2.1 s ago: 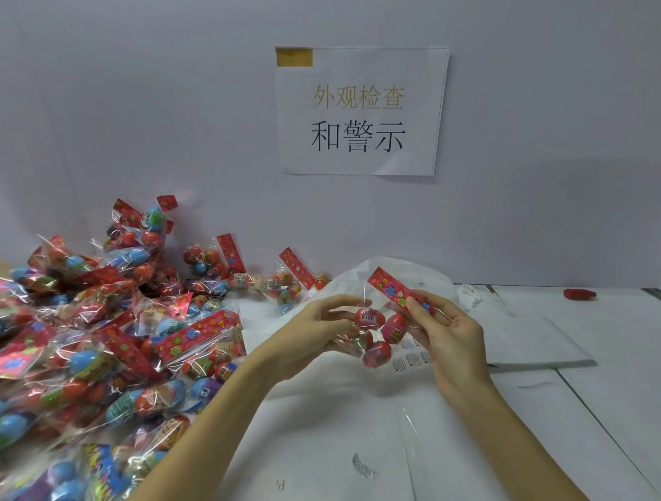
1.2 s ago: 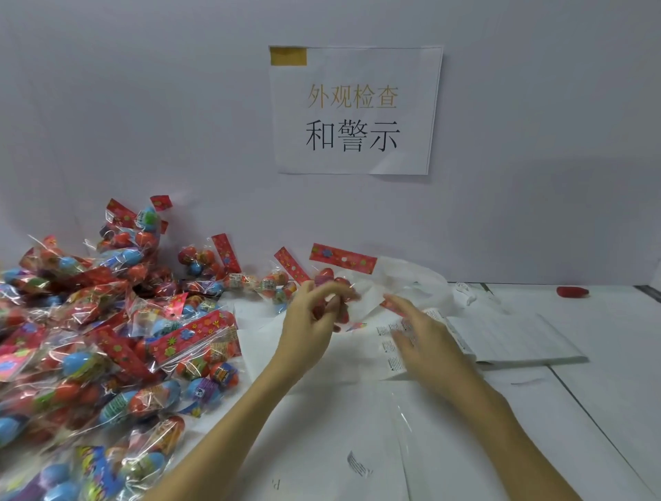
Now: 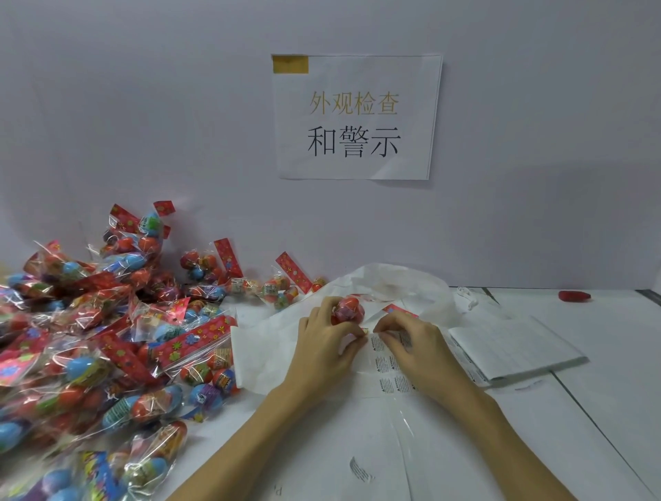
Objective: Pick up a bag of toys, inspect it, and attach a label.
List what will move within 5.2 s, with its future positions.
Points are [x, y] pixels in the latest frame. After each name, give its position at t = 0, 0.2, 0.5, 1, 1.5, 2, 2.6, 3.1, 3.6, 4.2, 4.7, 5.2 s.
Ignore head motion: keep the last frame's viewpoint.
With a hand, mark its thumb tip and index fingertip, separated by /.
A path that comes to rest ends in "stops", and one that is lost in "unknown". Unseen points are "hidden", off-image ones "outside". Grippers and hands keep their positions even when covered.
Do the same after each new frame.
clear bag of red and pink toy eggs with red header: [347, 308] [350, 311] [351, 310] [346, 308] [346, 310] [346, 308] [344, 309] [338, 298] [337, 287] [353, 291] [352, 292] [385, 315]
small white printed label: hidden hidden hidden hidden hidden [372, 346] [367, 347] [382, 315] [368, 312] [371, 315] [372, 314] [365, 327]
left hand: [364, 338]/[362, 335] [362, 337]/[361, 336] [359, 332]/[359, 332] [352, 328]/[352, 327] [351, 329]/[351, 332] [357, 332]/[358, 336] [356, 329]/[360, 337] [352, 325]/[357, 326] [360, 315]/[341, 268] [364, 305]/[356, 270] [369, 309]/[353, 269] [374, 323]/[374, 305]
right hand: [383, 337]/[378, 334] [378, 339]/[373, 336] [379, 337]/[370, 331] [376, 340]/[370, 331] [374, 343]/[365, 334] [372, 341]/[365, 337] [377, 348]/[365, 342] [387, 314]/[387, 307] [380, 309]/[378, 305] [381, 313]/[383, 311] [385, 302]/[390, 294] [403, 293]/[392, 284]

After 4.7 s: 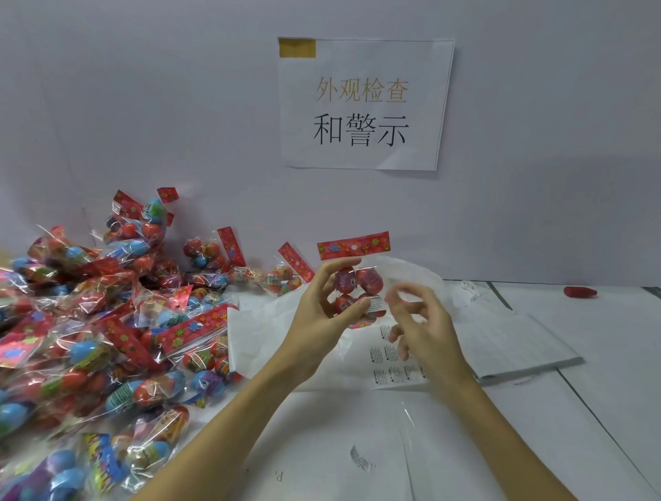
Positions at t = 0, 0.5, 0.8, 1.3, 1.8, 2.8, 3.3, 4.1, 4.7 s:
clear bag of red and pink toy eggs with red header: [356, 282] [389, 306] [390, 311] [388, 292] [376, 299] hidden hidden hidden hidden
clear bag of red, orange and blue toy eggs with red header: [285, 275] [285, 275] [285, 275] [285, 275] [285, 275] [292, 238] [364, 288] [376, 295] [390, 311]
small white printed label: [376, 305] [369, 318] [365, 326] hidden hidden hidden hidden hidden hidden
left hand: [373, 299]/[358, 259] [378, 314]/[378, 296] [355, 283]/[376, 300] [369, 289]/[367, 270] [328, 270]/[341, 277] [284, 258]/[281, 238] [335, 275]/[340, 255] [380, 308]/[388, 295] [373, 301]/[370, 290]
right hand: [389, 293]/[394, 285] [408, 284]/[397, 275] [413, 284]/[396, 284] [395, 301]/[388, 287] [414, 289]/[394, 294] [423, 288]/[405, 289] [393, 293]/[389, 274] [420, 278]/[380, 301] [412, 285]/[387, 293]

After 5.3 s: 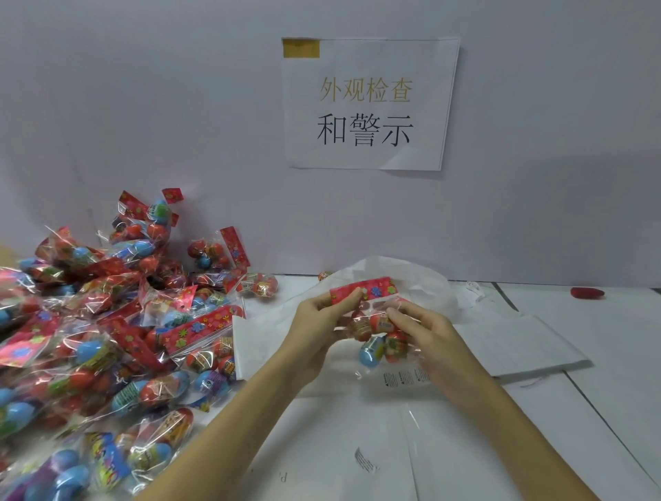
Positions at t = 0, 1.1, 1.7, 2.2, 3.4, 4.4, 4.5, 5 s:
clear bag of red, orange and blue toy eggs with red header: [376, 324] [364, 296] [364, 306] [357, 298] [342, 286] [357, 285] [357, 286] [350, 301]
small white printed label: hidden hidden hidden [382, 341] [397, 297] [384, 303] [384, 304] [377, 316]
left hand: [363, 291]/[365, 295] [376, 344]/[376, 324] [374, 344]/[374, 334] [367, 331]/[370, 328] [368, 302]/[365, 273] [381, 302]/[376, 265] [384, 302]/[360, 246] [332, 272]/[336, 272]
right hand: [388, 307]/[376, 304] [374, 365]/[373, 322] [385, 357]/[382, 334] [391, 349]/[377, 332] [408, 301]/[403, 282] [399, 298]/[425, 273] [401, 295]/[408, 283] [392, 303]/[381, 307]

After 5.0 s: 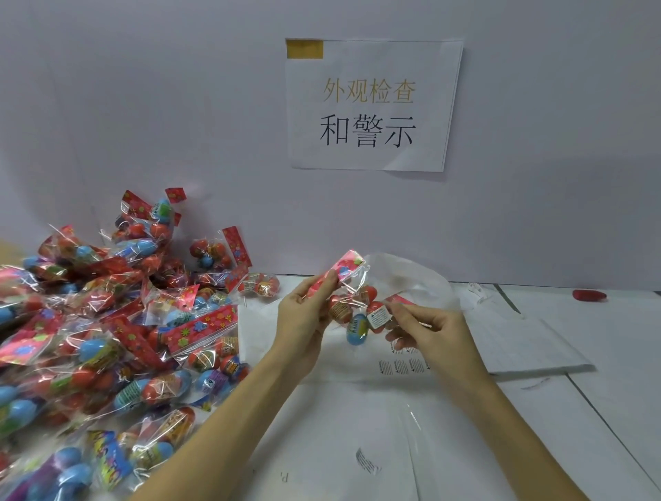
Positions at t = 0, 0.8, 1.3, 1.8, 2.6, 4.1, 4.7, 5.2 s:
clear bag of red, orange and blue toy eggs with red header: [352, 302] [407, 334] [378, 296] [379, 293] hidden hidden hidden hidden
clear bag of red and green toy eggs with red header: [254, 285] [254, 285] [254, 285] [254, 285] [252, 280] [366, 311] [362, 326] [358, 317]
small white printed label: [379, 317] [400, 363] hidden hidden hidden hidden hidden hidden
left hand: [334, 272]/[338, 272] [384, 313]/[387, 319] [369, 292]/[376, 291] [371, 296]/[360, 291] [282, 290]/[266, 277] [344, 278]/[345, 281] [356, 289]/[357, 285] [339, 284]/[344, 283]
right hand: [394, 304]/[383, 308] [430, 294]/[429, 292] [387, 302]/[385, 297] [397, 308]/[387, 299] [420, 292]/[380, 290] [385, 322]/[371, 311] [403, 300]/[385, 297] [383, 320]/[378, 309]

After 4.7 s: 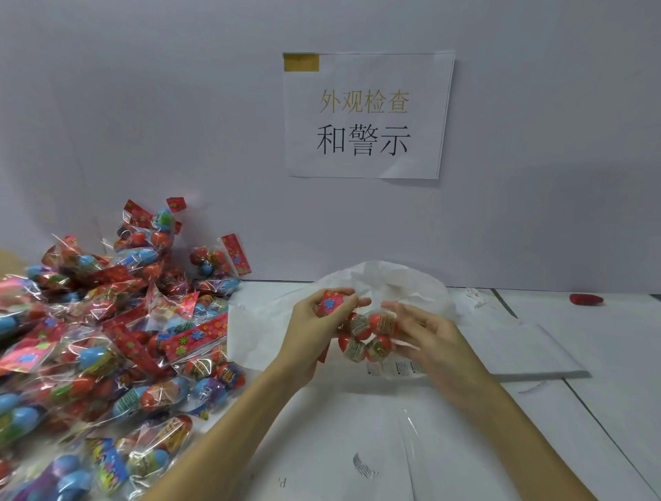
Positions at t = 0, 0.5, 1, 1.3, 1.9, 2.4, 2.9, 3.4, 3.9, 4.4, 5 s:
clear bag of red and green toy eggs with red header: [357, 332] [353, 322] [360, 343] [372, 300] [361, 319] [368, 302] [398, 337] [366, 312] [386, 302] [366, 305] [356, 297]
left hand: [353, 295]/[353, 291] [336, 291]/[341, 289] [353, 287]/[355, 296] [332, 269]/[336, 279] [355, 290]/[355, 288] [357, 291]/[355, 291] [381, 334]/[382, 326] [350, 303]/[356, 302] [359, 291]/[377, 294] [362, 296]/[358, 261] [373, 352]/[367, 304]
right hand: [398, 305]/[381, 303] [379, 325]/[375, 315] [389, 316]/[370, 313] [405, 331]/[375, 302] [390, 317]/[382, 308] [391, 318]/[389, 311] [401, 305]/[393, 304] [397, 307]/[397, 307] [371, 315]/[376, 295] [374, 318]/[372, 309] [384, 357]/[377, 322]

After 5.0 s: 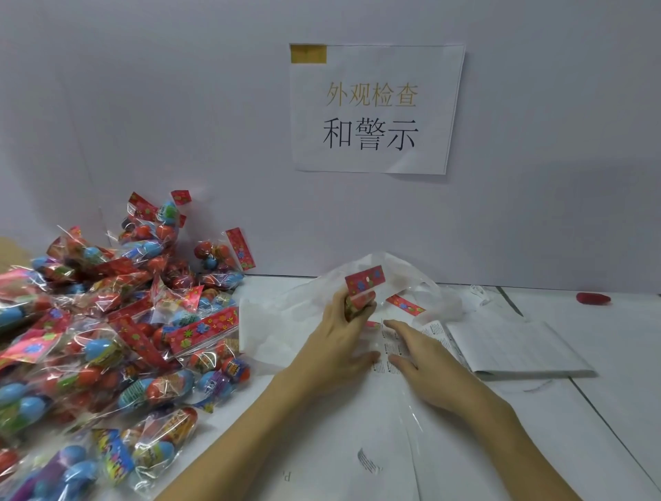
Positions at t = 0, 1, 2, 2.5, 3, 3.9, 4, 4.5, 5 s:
clear bag of red and green toy eggs with red header: [362, 292] [363, 299] [360, 298] [353, 289] [362, 288] [364, 289] [364, 287] [363, 292] [398, 333]
small white printed label: hidden hidden [386, 333] [394, 298] [383, 309] [389, 310] [387, 310] [378, 312] [376, 355]
left hand: [378, 348]/[372, 299] [373, 337]/[372, 335] [371, 337]/[370, 331] [374, 304]/[357, 260] [375, 311]/[369, 265] [389, 305]/[338, 242] [392, 306]/[327, 248] [352, 274]/[344, 276] [389, 304]/[396, 323]
right hand: [389, 353]/[382, 318] [394, 344]/[394, 343] [391, 334]/[391, 334] [405, 303]/[401, 292] [394, 306]/[394, 304] [397, 300]/[390, 301] [389, 301]/[383, 302] [389, 315]/[382, 304] [410, 296]/[394, 304]

